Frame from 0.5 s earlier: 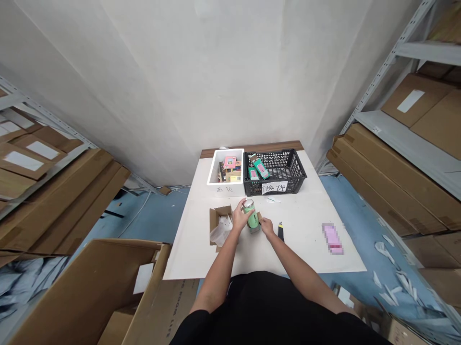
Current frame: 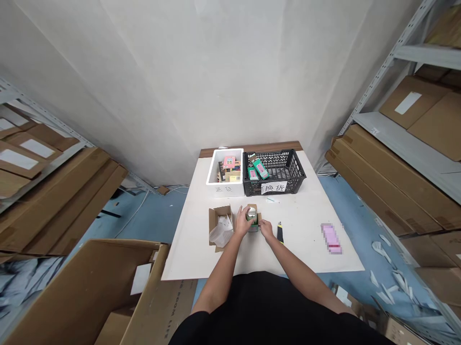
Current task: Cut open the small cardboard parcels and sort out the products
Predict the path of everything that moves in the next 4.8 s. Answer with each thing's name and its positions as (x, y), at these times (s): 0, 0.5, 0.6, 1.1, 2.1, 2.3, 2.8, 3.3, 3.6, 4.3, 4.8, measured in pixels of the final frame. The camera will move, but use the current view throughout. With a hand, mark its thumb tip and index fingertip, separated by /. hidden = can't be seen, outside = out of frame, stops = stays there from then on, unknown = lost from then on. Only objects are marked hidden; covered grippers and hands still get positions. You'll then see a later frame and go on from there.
green product box with white lid: (254, 224) (250, 223) (249, 221) (249, 222) (253, 220) (256, 203) (262, 171) (278, 170) stops
left hand: (254, 220)/(250, 207) (249, 219)/(248, 213) (249, 219)/(248, 212) (247, 227)/(248, 217) (250, 221)/(249, 214) (252, 205)/(251, 198) (256, 175)/(252, 166) (253, 186)/(249, 176) (240, 201)/(236, 192) (217, 248)/(220, 240) (223, 244)/(227, 240)
right hand: (258, 219)/(258, 226) (256, 223)/(256, 219) (254, 226)/(253, 219) (257, 224)/(255, 219) (256, 218)/(256, 217) (259, 204)/(259, 202) (269, 174)/(274, 166) (258, 187)/(260, 177) (246, 200)/(246, 191) (227, 245)/(224, 237) (228, 254)/(230, 241)

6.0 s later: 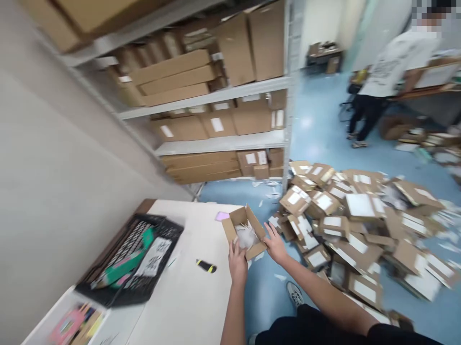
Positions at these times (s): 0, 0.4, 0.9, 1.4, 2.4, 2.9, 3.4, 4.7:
open cardboard box with plastic wrap: (245, 233) (321, 176) hidden hidden hidden hidden hidden hidden
left hand: (242, 256)/(247, 250) (307, 196)/(315, 185) (311, 198)/(316, 184) (253, 230)/(250, 213) outside unknown
right hand: (267, 242)/(261, 242) (336, 212)/(336, 197) (332, 202)/(334, 187) (266, 218)/(260, 206) outside outside unknown

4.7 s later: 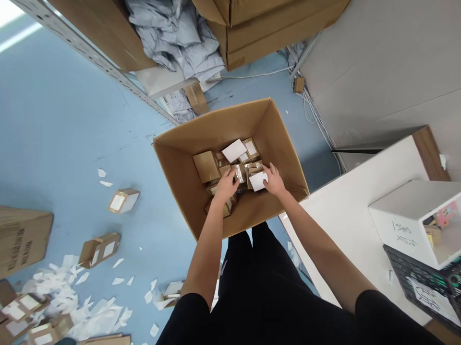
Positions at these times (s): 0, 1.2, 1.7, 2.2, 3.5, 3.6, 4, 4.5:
small taped cardboard parcel with white labels: (258, 179) (256, 182) (243, 178) (286, 195) (359, 263) (357, 259) (349, 244) (362, 258)
right hand: (265, 180)/(263, 166) (263, 179)/(265, 170) (257, 174)/(256, 166) (310, 205)/(314, 192) (351, 275)/(362, 269) (347, 272)/(359, 265) (329, 257)/(337, 249) (370, 269)/(370, 258)

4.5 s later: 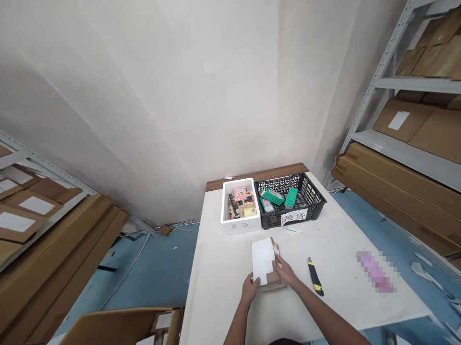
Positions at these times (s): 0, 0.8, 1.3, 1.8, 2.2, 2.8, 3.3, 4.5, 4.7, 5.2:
small taped cardboard parcel with white labels: (266, 263) (274, 264) (275, 267) (277, 268) (280, 269) (279, 268) (276, 267) (271, 268) stops
black and yellow utility knife: (315, 277) (314, 274) (314, 272) (312, 276) (284, 250) (276, 254) (278, 264) (297, 262) (304, 278) (300, 283)
left hand: (259, 278)/(258, 274) (269, 280)/(268, 250) (275, 284)/(265, 256) (279, 287)/(267, 257) (284, 288)/(271, 257) (283, 288)/(272, 256) (278, 287)/(270, 257) (272, 277)/(268, 262) stops
right hand: (270, 264)/(270, 252) (309, 271)/(302, 256) (317, 279)/(322, 273) (307, 280)/(311, 276) (282, 257)/(286, 250) (276, 258)/(278, 257) (279, 272)/(282, 269) (296, 256)/(296, 261) (300, 267)/(302, 275) (295, 273)/(300, 286)

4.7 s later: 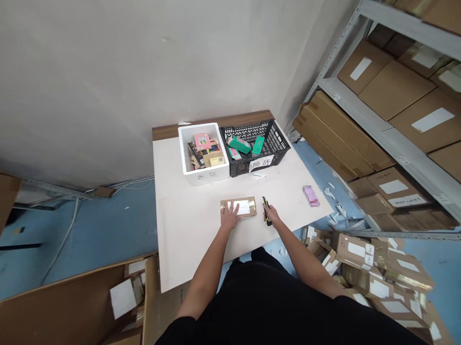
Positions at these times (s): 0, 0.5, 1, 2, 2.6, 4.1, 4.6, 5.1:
small taped cardboard parcel with white labels: (238, 208) (238, 208) (239, 210) (226, 209) (230, 212) (224, 221) (226, 212) (228, 210)
black and yellow utility knife: (267, 211) (263, 215) (267, 219) (248, 202) (256, 218) (246, 214) (240, 221) (240, 216)
left hand: (242, 216)/(239, 204) (241, 216)/(239, 204) (242, 213)/(239, 203) (225, 221)/(224, 208) (234, 219)/(231, 206) (215, 222)/(213, 218) (216, 218)/(208, 213) (228, 221)/(222, 201)
right hand: (263, 204)/(265, 209) (259, 208)/(262, 216) (261, 212)/(263, 219) (238, 211)/(247, 207) (250, 207)/(252, 215) (244, 204)/(243, 211) (237, 213)/(237, 216) (235, 212)/(235, 215)

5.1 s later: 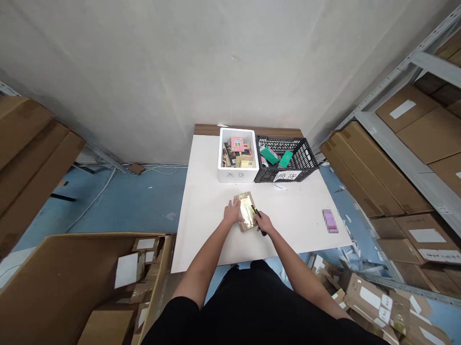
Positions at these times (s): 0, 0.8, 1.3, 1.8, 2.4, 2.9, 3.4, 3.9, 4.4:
black and yellow utility knife: (259, 219) (248, 207) (270, 226) (268, 212) (269, 222) (270, 231) (261, 204) (263, 223) (273, 219)
left hand: (245, 221)/(242, 201) (247, 224)/(243, 203) (248, 223)/(244, 203) (246, 218)/(247, 210) (246, 220)/(248, 209) (247, 220)/(248, 209) (234, 221)/(232, 210) (240, 220)/(247, 208) (249, 219)/(247, 207)
right hand: (254, 213)/(254, 217) (247, 217)/(249, 213) (265, 227)/(268, 229) (264, 205)/(265, 210) (263, 212)/(266, 221) (267, 220)/(267, 230) (252, 206)/(260, 207) (254, 222)/(261, 221) (269, 206)/(269, 215)

